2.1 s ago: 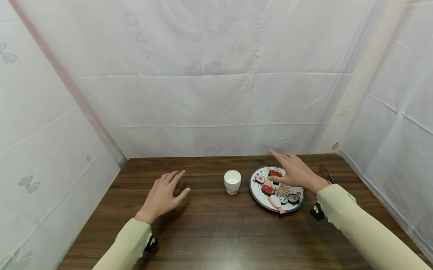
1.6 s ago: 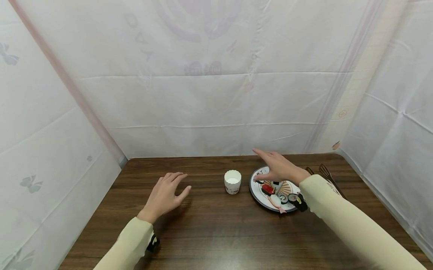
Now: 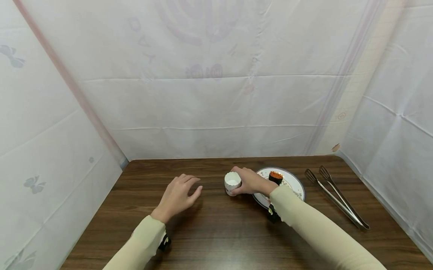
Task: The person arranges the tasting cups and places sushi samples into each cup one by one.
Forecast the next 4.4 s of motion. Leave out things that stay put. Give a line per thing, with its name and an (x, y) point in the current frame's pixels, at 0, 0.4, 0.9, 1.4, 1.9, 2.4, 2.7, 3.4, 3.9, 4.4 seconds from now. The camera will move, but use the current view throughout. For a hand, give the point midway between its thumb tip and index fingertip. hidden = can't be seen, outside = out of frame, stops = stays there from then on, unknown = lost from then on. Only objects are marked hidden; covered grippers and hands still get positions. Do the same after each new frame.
white paper tasting cup: (233, 181) (233, 181) (233, 181) (233, 181) (236, 183) (236, 182) (235, 180) (220, 173) (210, 175) (203, 181)
left hand: (195, 185) (203, 184) (217, 183) (226, 187) (225, 188) (224, 186) (223, 184) (211, 179) (202, 184) (196, 189)

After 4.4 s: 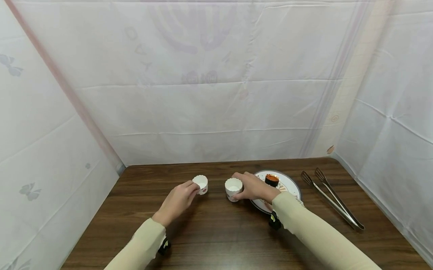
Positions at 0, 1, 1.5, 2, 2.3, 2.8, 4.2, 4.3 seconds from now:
white paper tasting cup: (200, 184) (189, 192) (180, 194) (173, 194) (168, 195) (163, 195) stops
left hand: (193, 192) (180, 199) (172, 201) (166, 200) (160, 201) (154, 201) (166, 190) (174, 188)

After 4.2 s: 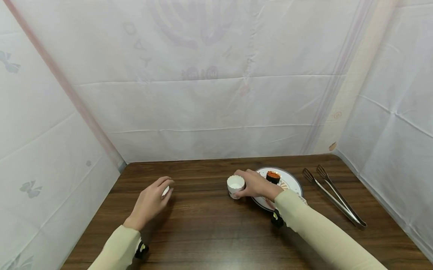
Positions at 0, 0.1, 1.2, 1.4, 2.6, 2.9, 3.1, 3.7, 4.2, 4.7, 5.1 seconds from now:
white paper tasting cup: (236, 184) (236, 184) (236, 184) (236, 184) (238, 185) (238, 183) (236, 182) (227, 176) (214, 177) (204, 180) (197, 183)
left hand: (167, 188) (175, 185) (223, 186) (228, 190) (229, 192) (229, 191) (228, 189) (219, 184) (206, 185) (196, 187) (190, 190)

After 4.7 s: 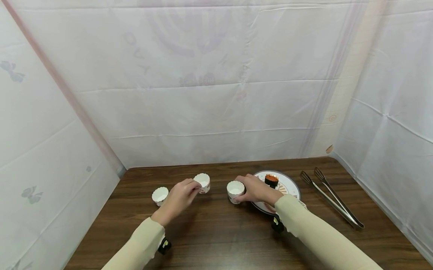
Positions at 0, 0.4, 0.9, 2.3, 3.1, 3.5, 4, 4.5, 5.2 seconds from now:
white paper tasting cup: (202, 183) (196, 185) (193, 190) (190, 195) stops
left hand: (195, 191) (189, 194) (185, 197) (182, 203) (182, 203) (184, 202) (199, 190) (215, 188) (225, 193)

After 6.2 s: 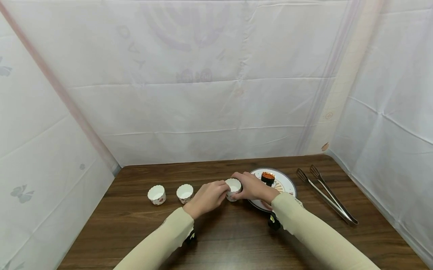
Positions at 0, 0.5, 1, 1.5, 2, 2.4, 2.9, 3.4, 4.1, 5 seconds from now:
white paper tasting cup: (233, 187) (233, 186) (232, 184) (230, 181) (227, 177) (223, 174) (219, 176) (216, 179) (212, 185) (214, 190)
left hand: (223, 194) (223, 192) (223, 192) (221, 189) (219, 186) (216, 184) (212, 184) (208, 187) (205, 193) (206, 197)

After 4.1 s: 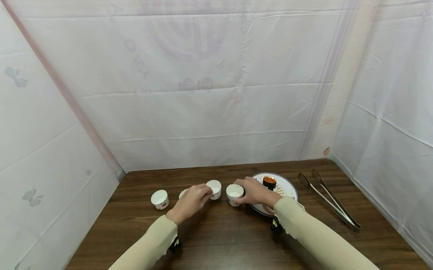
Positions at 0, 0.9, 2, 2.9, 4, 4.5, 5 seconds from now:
stack of white paper tasting cups: (235, 195) (235, 195) (235, 196) (236, 203) (240, 213) stops
left hand: (207, 197) (208, 201) (210, 199) (214, 199) (230, 221) stops
right hand: (227, 195) (227, 195) (228, 196) (229, 204) (232, 214) stops

